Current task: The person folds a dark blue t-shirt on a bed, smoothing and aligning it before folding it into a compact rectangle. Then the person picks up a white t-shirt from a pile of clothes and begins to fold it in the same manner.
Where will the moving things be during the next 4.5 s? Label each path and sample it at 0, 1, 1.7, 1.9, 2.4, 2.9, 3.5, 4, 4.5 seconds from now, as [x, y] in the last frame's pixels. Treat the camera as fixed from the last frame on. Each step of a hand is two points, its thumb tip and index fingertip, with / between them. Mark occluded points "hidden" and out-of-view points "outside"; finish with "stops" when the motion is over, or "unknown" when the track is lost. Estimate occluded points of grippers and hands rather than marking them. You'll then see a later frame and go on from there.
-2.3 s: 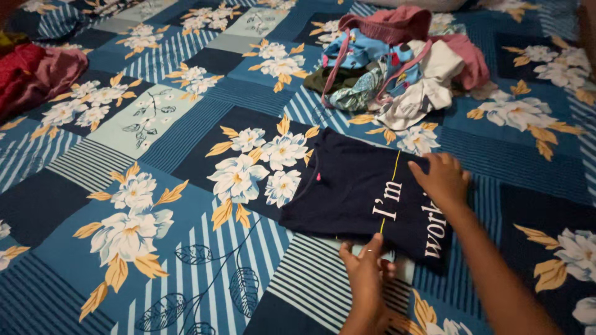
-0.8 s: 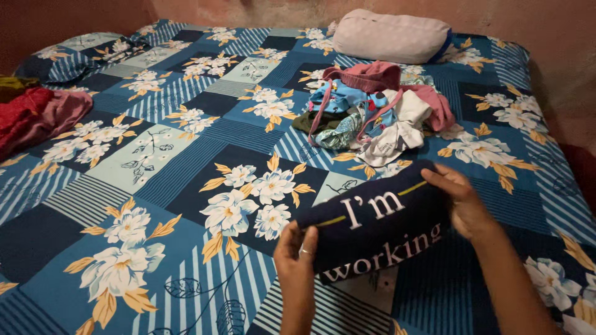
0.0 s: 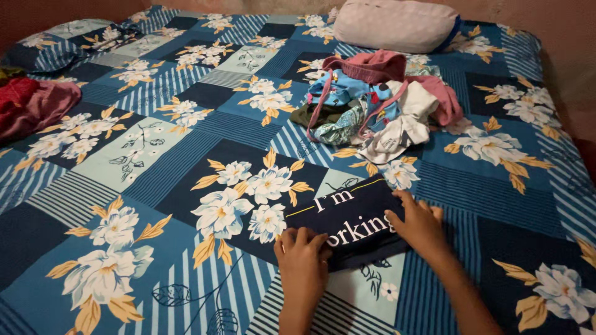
dark blue "I'm working" t-shirt: [352, 223] [359, 223] [335, 212] [308, 209] [246, 217] [174, 229] [169, 232] [163, 228] [162, 224]
left hand: [330, 249]/[326, 233] [335, 251]/[311, 237] [273, 246]/[274, 232] [230, 249]/[232, 233] [128, 280]/[126, 258] [52, 304]/[44, 295] [80, 277]/[21, 281] [105, 270]/[43, 260] [101, 270]/[62, 253]
right hand: [385, 213]/[395, 191] [393, 217]/[397, 204] [374, 214]/[372, 198] [336, 214]/[335, 200] [239, 213]/[242, 196] [145, 194]/[151, 185] [144, 205]/[151, 187] [110, 248]/[95, 222] [120, 248]/[108, 223]

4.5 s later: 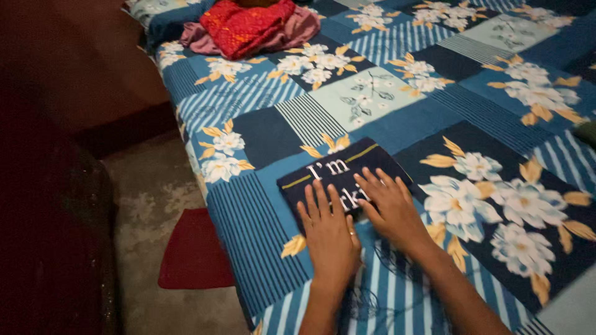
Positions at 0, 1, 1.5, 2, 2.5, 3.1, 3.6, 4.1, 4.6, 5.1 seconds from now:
dark blue "I'm working" t-shirt: [343, 184] [323, 177] stops
left hand: [350, 219]/[329, 188] [483, 270]/[481, 216] outside outside outside outside outside outside outside outside
right hand: [361, 205]/[359, 177] [507, 260]/[514, 216] outside outside outside outside outside outside outside outside

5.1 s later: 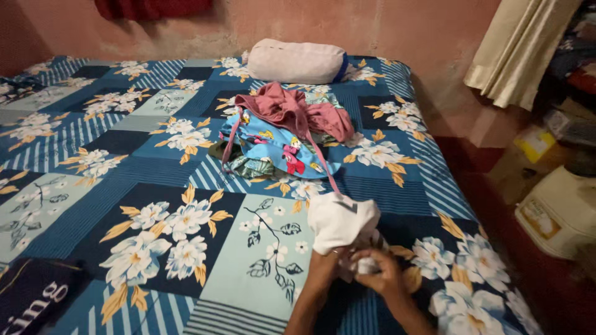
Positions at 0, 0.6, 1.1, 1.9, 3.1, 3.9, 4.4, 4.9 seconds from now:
white t-shirt: [345, 231] [362, 284] [410, 262] [382, 277] [376, 270] [345, 287] [357, 279] [383, 268]
left hand: [345, 244]/[346, 233] [351, 249]/[326, 235] [370, 270]/[346, 248] [352, 251]/[363, 258] [384, 267]/[370, 249] [288, 234]/[296, 238] [331, 257]/[337, 248] [321, 259]/[306, 246]
right hand: [357, 277]/[355, 261] [382, 275]/[382, 259] [433, 263]/[475, 263] [423, 266]/[405, 257] [411, 266]/[401, 263] [413, 250]/[405, 241] [381, 264]/[382, 247] [418, 248]/[430, 240]

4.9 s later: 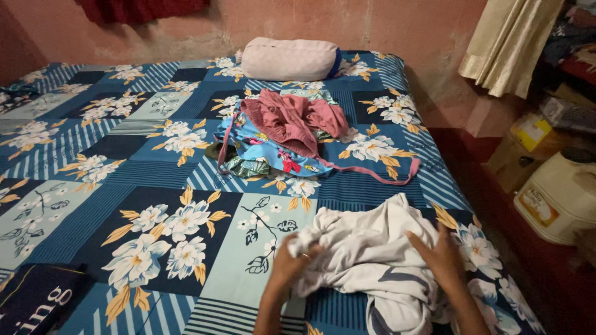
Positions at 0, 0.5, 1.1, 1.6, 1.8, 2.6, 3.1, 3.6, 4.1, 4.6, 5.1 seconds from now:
white t-shirt: [377, 259] [371, 220] [370, 232] [378, 241] [381, 244] [383, 255] [370, 237] [328, 219] [315, 200] [325, 206] [323, 202]
left hand: [316, 252]/[301, 240] [290, 227]/[254, 213] [363, 265]/[371, 270] [355, 269]/[382, 269] [369, 281]/[399, 290] [354, 285]/[337, 263] [326, 215]/[301, 218] [268, 202]/[260, 203] [247, 199]/[224, 185] [303, 200]/[292, 184] [324, 197]/[305, 178]
right hand: [411, 238]/[423, 230] [428, 218]/[448, 201] [420, 299]/[414, 274] [437, 284]/[429, 272] [415, 296]/[401, 288] [430, 277]/[447, 265] [409, 219]/[428, 213] [375, 183]/[366, 182] [359, 159]/[365, 143] [366, 181]/[369, 169] [367, 174]/[372, 164]

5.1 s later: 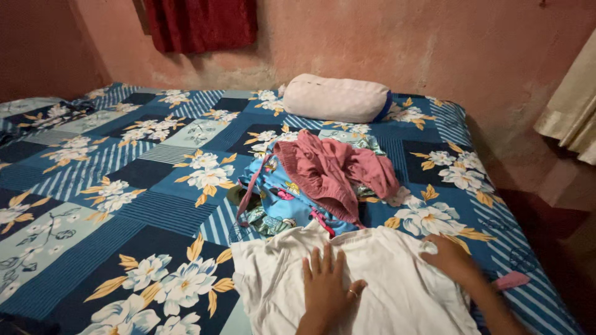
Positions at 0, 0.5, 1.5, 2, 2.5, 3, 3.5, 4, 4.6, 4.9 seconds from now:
white t-shirt: [359, 284] [366, 286] [364, 287] outside outside outside outside outside outside outside
left hand: [362, 284]/[338, 251] [361, 280]/[338, 246] [339, 260]/[320, 234] outside/[282, 329] outside outside outside outside outside outside
right hand: [420, 253]/[426, 238] [389, 294]/[385, 262] [391, 263]/[403, 240] outside/[478, 327] outside outside outside outside outside outside

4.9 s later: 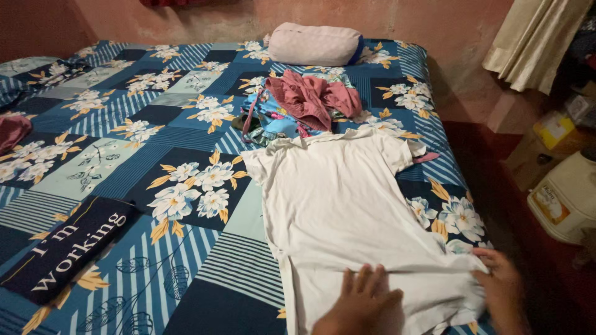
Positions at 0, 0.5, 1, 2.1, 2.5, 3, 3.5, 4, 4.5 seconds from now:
white t-shirt: [352, 226] [349, 229] [355, 241] [351, 243] [352, 237] [345, 233] [342, 235] [344, 242] [358, 241]
left hand: [385, 317]/[398, 293] [441, 325]/[430, 315] [437, 326]/[408, 264] [429, 316]/[423, 305] [277, 260]/[264, 246] [267, 266]/[259, 248] [262, 254]/[259, 250] [325, 304]/[319, 260] outside/[383, 270]
right hand: [467, 272]/[471, 251] [482, 271]/[483, 256] [453, 257]/[462, 256] [413, 263]/[428, 240] [295, 294]/[295, 264] [277, 315]/[277, 278] outside [346, 282]/[346, 274] [455, 269]/[457, 253]

